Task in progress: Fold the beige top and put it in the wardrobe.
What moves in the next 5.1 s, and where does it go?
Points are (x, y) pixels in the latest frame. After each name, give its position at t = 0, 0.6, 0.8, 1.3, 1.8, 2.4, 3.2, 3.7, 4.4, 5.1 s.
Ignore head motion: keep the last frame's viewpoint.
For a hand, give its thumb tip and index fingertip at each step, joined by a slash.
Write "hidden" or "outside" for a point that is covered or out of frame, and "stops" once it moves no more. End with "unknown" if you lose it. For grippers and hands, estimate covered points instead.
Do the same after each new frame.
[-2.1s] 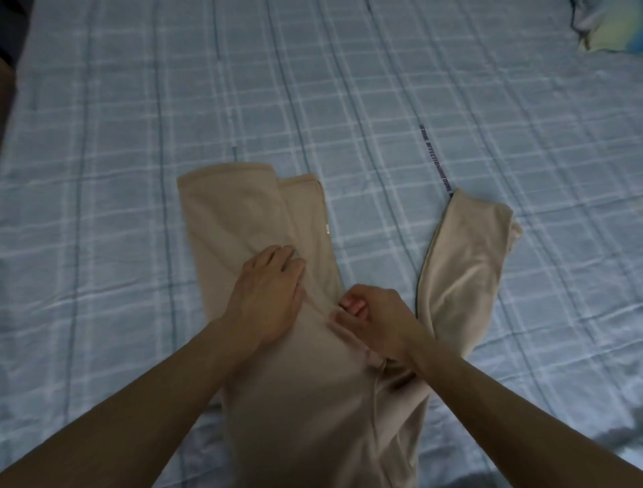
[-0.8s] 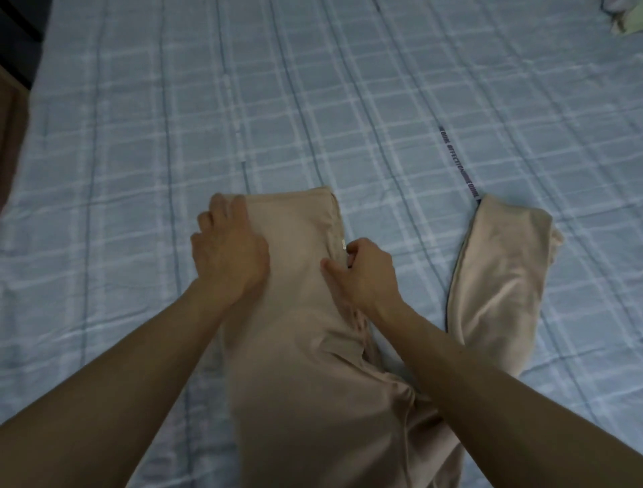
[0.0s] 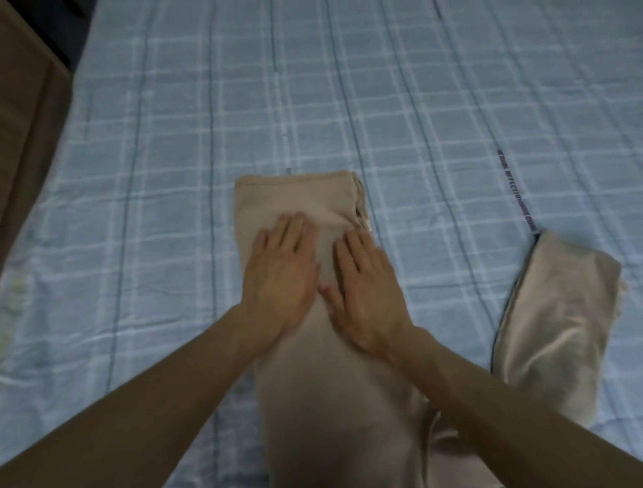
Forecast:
beige top: (332, 382) (507, 436) (507, 436) outside outside (362, 359) (311, 369) (345, 446) outside outside
left hand: (315, 259)/(310, 226) (459, 297)/(430, 258) (538, 321)/(502, 284) (639, 338)/(594, 305) outside (323, 139)/(339, 161) (294, 275)/(285, 234) (328, 345)/(316, 302) outside/(349, 423) outside
right hand: (326, 278)/(343, 242) (474, 302)/(477, 272) (548, 312)/(545, 292) (597, 299)/(624, 318) (627, 250)/(635, 221) (322, 201)/(313, 158) (318, 354)/(326, 298) (329, 390)/(332, 338) outside/(348, 474) outside

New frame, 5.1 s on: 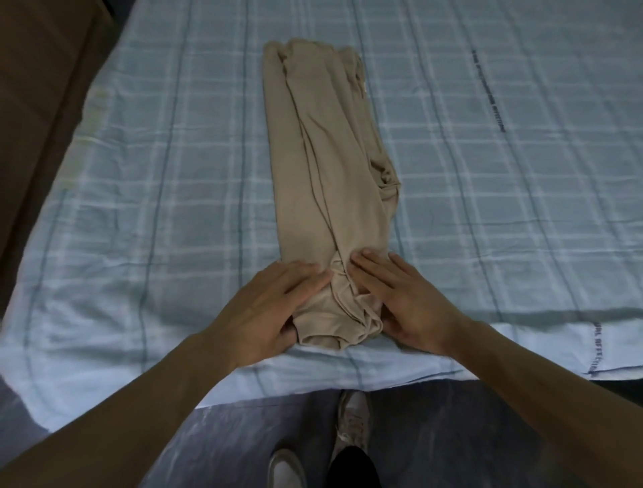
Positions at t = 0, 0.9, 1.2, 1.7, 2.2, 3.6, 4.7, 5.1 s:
beige top: (332, 191) (331, 130) (320, 106) (314, 95) (316, 113) (325, 135) (327, 103) (320, 115)
left hand: (299, 328)/(326, 273) (294, 110)/(296, 104) (281, 54)/(282, 54) (285, 34)/(282, 21) (314, 77)/(310, 58) (299, 202)/(320, 182) (315, 103)/(316, 86) (319, 121)/(313, 97)
right hand: (371, 312)/(351, 263) (362, 123)/(375, 134) (344, 57)/(359, 75) (337, 47)/(340, 35) (313, 92)/(319, 66) (366, 194)/(357, 173) (333, 84)/(333, 72) (324, 115)/(328, 89)

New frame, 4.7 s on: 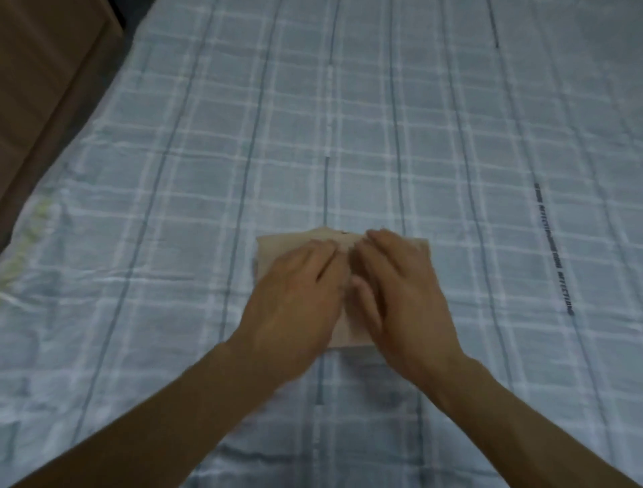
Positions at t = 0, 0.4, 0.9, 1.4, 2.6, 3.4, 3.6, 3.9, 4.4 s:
beige top: (347, 290) (336, 284) (340, 287) (339, 279) hidden hidden hidden hidden hidden
left hand: (331, 286)/(335, 254) (333, 293)/(329, 248) (328, 316)/(335, 265) (297, 319)/(328, 266) unknown
right hand: (360, 273)/(361, 243) (341, 289)/(350, 243) (344, 330)/(355, 268) (370, 320)/(357, 262) unknown

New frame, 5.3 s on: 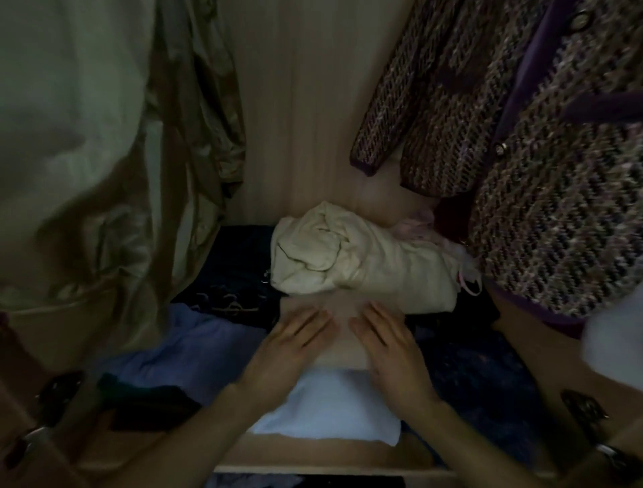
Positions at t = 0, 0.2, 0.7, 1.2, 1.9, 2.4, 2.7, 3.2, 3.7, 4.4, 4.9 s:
beige top: (342, 330) (340, 359) (338, 359) (337, 360) (334, 353) stops
left hand: (311, 354)/(333, 323) (299, 390)/(334, 353) (329, 376)/(328, 345) (327, 376)/(325, 336) (353, 429)/(348, 397) outside unknown
right hand: (367, 354)/(361, 330) (376, 400)/(355, 356) (345, 383)/(354, 341) (348, 380)/(355, 337) (399, 453)/(413, 389) outside unknown

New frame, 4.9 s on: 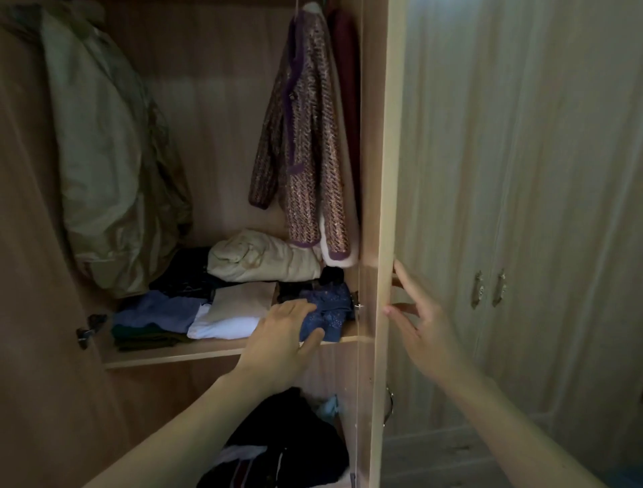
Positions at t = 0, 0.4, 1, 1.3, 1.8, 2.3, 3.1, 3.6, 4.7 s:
wooden wardrobe door: (380, 231) (318, 225) (272, 229) (276, 235) (277, 228) (276, 221) (284, 216) (265, 239) (265, 239)
left hand: (320, 329)/(313, 314) (260, 338)/(268, 317) (225, 328)/(232, 290) (213, 311)/(222, 281) (204, 303)/(221, 277) (206, 285)/(221, 266) (213, 277)/(221, 251) (194, 282)/(196, 254) (17, 336)/(3, 297)
right hand: (383, 306)/(394, 256) (294, 296)/(311, 244) (227, 276)/(245, 233) (223, 268)/(241, 232) (225, 267)/(238, 228) (233, 266)/(234, 223) (237, 262)/(238, 221) (210, 264)/(223, 235) (78, 340)/(103, 298)

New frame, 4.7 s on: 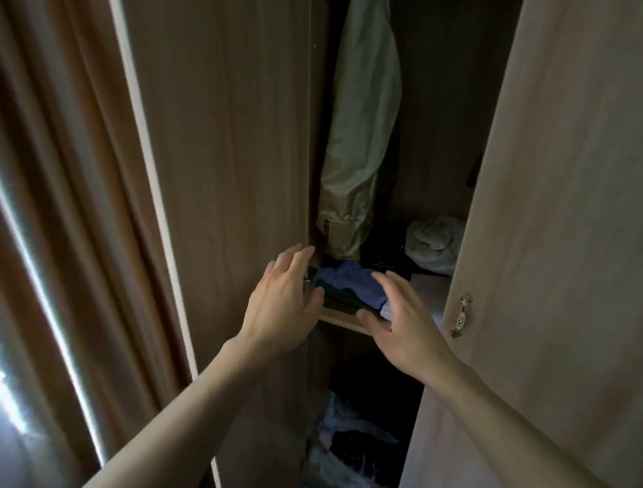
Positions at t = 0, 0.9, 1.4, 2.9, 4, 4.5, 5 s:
wooden wardrobe door: (553, 262) (553, 262) (553, 262) (553, 262) (553, 262) (591, 191) (576, 203)
wooden wardrobe door: (233, 211) (196, 190) (214, 208) (372, 192) (377, 156) (379, 158) (379, 170)
left hand: (318, 288)/(309, 246) (182, 255)/(153, 199) (208, 266)/(200, 213) (418, 278)/(433, 237) (427, 268)/(447, 232) (425, 256)/(449, 225) (422, 246)/(446, 219)
right hand: (357, 307)/(375, 268) (235, 287)/(258, 250) (264, 305)/(282, 265) (424, 286)/(455, 242) (464, 248)/(488, 226) (471, 249)/(508, 206) (477, 261)/(512, 211)

